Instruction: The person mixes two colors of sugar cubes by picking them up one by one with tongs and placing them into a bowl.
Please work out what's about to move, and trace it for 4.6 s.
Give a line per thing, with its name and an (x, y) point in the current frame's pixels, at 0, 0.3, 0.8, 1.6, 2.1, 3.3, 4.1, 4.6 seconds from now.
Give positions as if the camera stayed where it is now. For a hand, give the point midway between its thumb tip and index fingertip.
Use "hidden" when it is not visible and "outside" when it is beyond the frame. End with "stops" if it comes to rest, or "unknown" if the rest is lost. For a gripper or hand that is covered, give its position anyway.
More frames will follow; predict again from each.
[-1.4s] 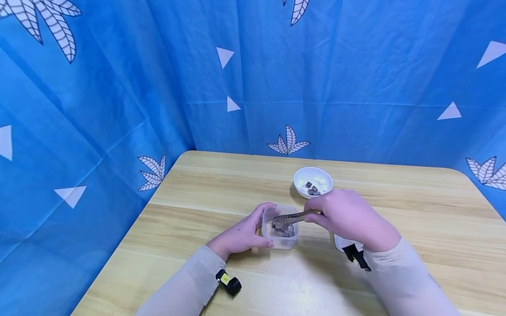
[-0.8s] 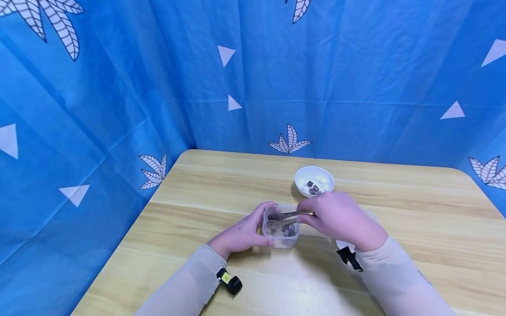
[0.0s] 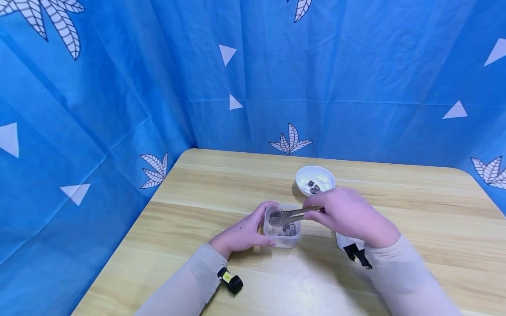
metal tongs: (296, 214) (312, 200) (336, 184) (340, 183) (315, 209) (293, 216) (296, 215) (303, 211)
brown sugar cube: (275, 219) (289, 202) (314, 184) hidden hidden hidden hidden hidden
right hand: (301, 215) (319, 201) (344, 186) (348, 186) (321, 209) (293, 219) (299, 218) (306, 212)

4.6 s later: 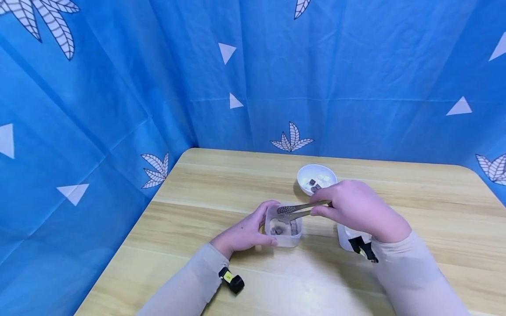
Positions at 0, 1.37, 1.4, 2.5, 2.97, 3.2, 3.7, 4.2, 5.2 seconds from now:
metal tongs: (304, 210) (345, 176) (345, 176) (298, 212) (297, 214) (298, 213) (314, 199) (351, 177) (342, 183)
brown sugar cube: (284, 215) (323, 177) (323, 177) hidden hidden hidden hidden hidden hidden
brown sugar cube: hidden hidden hidden hidden (279, 220) (279, 219) (289, 202) (326, 177) (322, 181)
right hand: (307, 211) (351, 180) (351, 180) (302, 214) (300, 216) (301, 215) (323, 200) (360, 179) (352, 185)

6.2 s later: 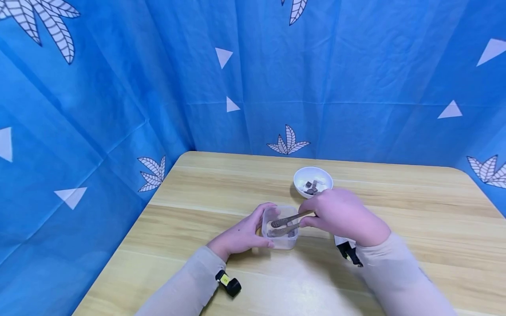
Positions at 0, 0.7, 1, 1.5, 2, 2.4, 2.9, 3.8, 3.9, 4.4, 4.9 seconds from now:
metal tongs: (292, 222) (295, 217) (305, 207) (339, 180) (349, 177) (348, 179) (334, 187) (293, 221) (290, 222) (292, 223) (309, 203)
brown sugar cube: (276, 229) (276, 224) (283, 211) (314, 180) (327, 177) (323, 192) stops
brown sugar cube: (270, 234) (270, 234) (270, 234) (270, 234) (270, 234) (270, 234) (270, 234) (271, 232) (271, 231) (272, 230) (286, 206)
right hand: (297, 223) (301, 217) (313, 207) (348, 182) (355, 178) (355, 181) (342, 191) (300, 223) (297, 225) (297, 224) (316, 204)

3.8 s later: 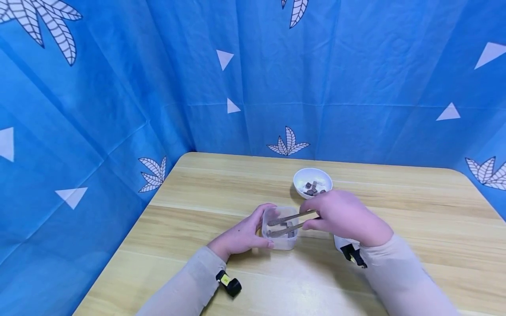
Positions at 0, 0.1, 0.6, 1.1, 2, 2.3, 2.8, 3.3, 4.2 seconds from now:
metal tongs: (293, 222) (290, 223) (292, 224) (309, 204) (350, 180) (351, 179) (343, 182) (314, 207) (293, 219)
brown sugar cube: (271, 232) (271, 232) (272, 231) (286, 207) (327, 180) (325, 191) hidden hidden hidden
right hand: (299, 224) (296, 225) (296, 225) (315, 205) (357, 183) (357, 182) (352, 185) (320, 209) (301, 227)

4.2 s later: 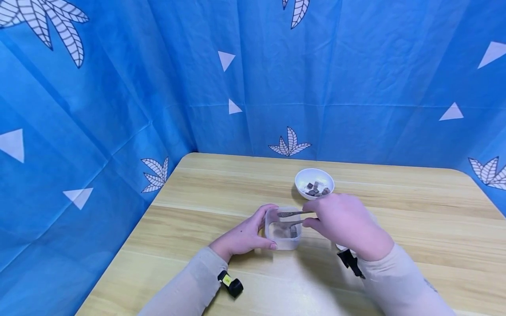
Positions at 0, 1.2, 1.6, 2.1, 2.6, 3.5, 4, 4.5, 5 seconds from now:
metal tongs: (294, 218) (339, 179) (343, 181) (345, 178) (331, 191) (305, 225) (294, 213) (288, 216) (288, 218)
brown sugar cube: (283, 219) (318, 179) (324, 180) (319, 187) hidden hidden hidden hidden hidden
right hand: (303, 225) (346, 185) (350, 184) (350, 182) (340, 193) (307, 222) (301, 210) (293, 209) (296, 211)

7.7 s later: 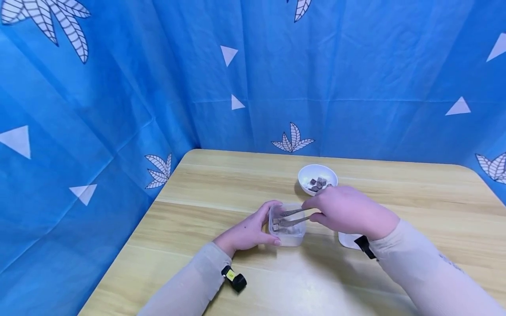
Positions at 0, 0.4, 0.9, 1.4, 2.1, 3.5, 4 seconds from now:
metal tongs: (296, 216) (295, 218) (319, 183) (335, 175) (327, 181) (294, 215) (302, 208)
brown sugar cube: hidden (284, 223) (298, 185) (315, 174) hidden hidden hidden
brown sugar cube: hidden hidden (275, 220) (275, 220) (275, 220) (277, 219) (284, 211)
right hand: (305, 218) (305, 219) (330, 185) (342, 177) (336, 183) (300, 218) (311, 208)

